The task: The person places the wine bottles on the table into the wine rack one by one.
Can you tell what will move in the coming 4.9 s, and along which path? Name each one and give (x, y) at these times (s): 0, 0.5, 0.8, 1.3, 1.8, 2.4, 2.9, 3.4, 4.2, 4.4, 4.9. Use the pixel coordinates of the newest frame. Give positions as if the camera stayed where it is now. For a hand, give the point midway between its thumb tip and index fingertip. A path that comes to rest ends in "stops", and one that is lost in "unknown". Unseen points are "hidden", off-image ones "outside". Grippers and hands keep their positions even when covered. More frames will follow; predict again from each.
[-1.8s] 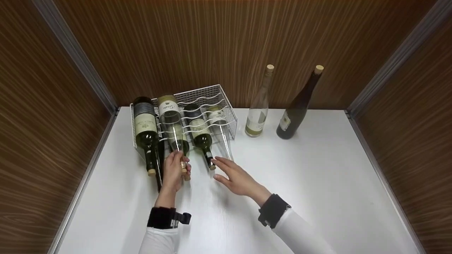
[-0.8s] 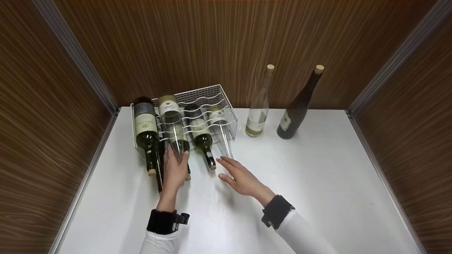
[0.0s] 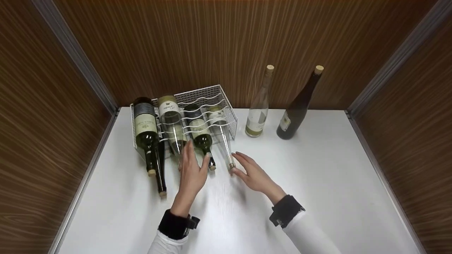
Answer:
clear wine bottle with white label: (259, 108) (259, 108) (259, 108) (259, 108) (259, 107) (259, 110) (257, 113) (260, 119) (260, 133) (257, 136) (245, 147)
left hand: (203, 145) (218, 149) (221, 151) (224, 153) (224, 153) (224, 152) (223, 153) (224, 153) (226, 153) (226, 152) (228, 147)
right hand: (236, 159) (244, 149) (254, 136) (268, 111) (267, 99) (266, 98) (264, 101) (263, 106) (257, 126) (253, 131) (242, 146)

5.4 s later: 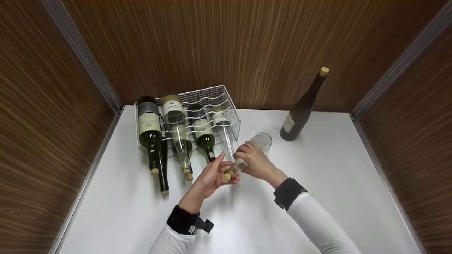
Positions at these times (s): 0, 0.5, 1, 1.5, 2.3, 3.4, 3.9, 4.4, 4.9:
clear wine bottle with white label: (250, 153) (252, 153) (252, 151) (252, 147) (240, 133) (205, 124) (201, 124) stops
left hand: (234, 157) (240, 174) (243, 180) (243, 178) (238, 169) (219, 157) (218, 154) (217, 150) (217, 148)
right hand: (241, 162) (242, 163) (242, 163) (243, 159) (242, 149) (239, 149) (237, 150) stops

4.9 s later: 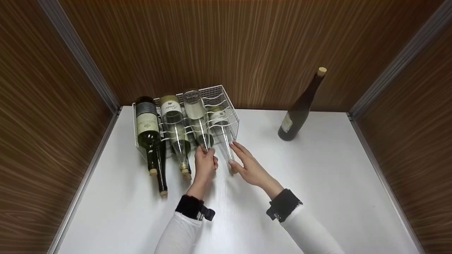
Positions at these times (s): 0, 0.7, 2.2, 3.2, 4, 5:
left hand: (216, 148) (215, 145) (211, 144) (210, 143) (208, 140) (218, 143)

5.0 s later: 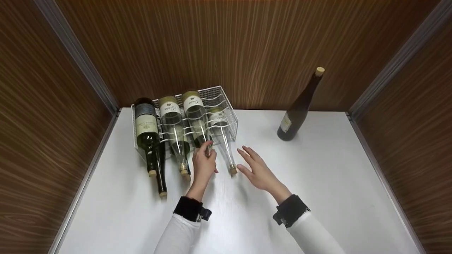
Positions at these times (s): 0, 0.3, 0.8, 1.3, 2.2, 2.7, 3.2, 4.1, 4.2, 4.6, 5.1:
left hand: (217, 144) (218, 143) (220, 144) (230, 146) (246, 149) (250, 151) (252, 153) stops

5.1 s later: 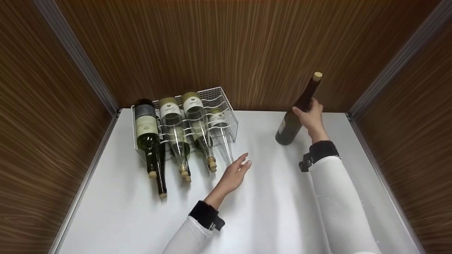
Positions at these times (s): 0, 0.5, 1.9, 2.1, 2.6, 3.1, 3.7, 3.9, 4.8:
dark brown wine bottle: (297, 114) (300, 118) (285, 135) (279, 138) (272, 149) (268, 153) (265, 151) (264, 150) (250, 138)
left hand: (253, 155) (252, 155) (254, 150) (253, 150) (253, 153) (258, 169) (259, 175) (258, 175) (249, 166)
right hand: (306, 101) (307, 106) (282, 131) (277, 137) (266, 151) (259, 160) (256, 161) (255, 162) (258, 150)

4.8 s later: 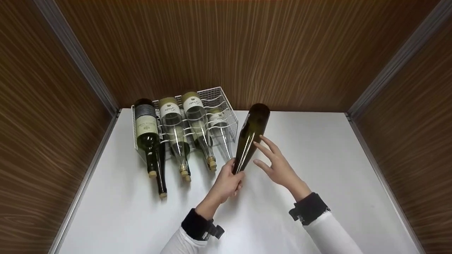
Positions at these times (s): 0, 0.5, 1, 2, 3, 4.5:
dark brown wine bottle: (249, 138) (239, 129) (228, 127) (224, 121) (223, 118) (224, 117)
left hand: (248, 165) (245, 159) (239, 155) (238, 145) (235, 136) (240, 135)

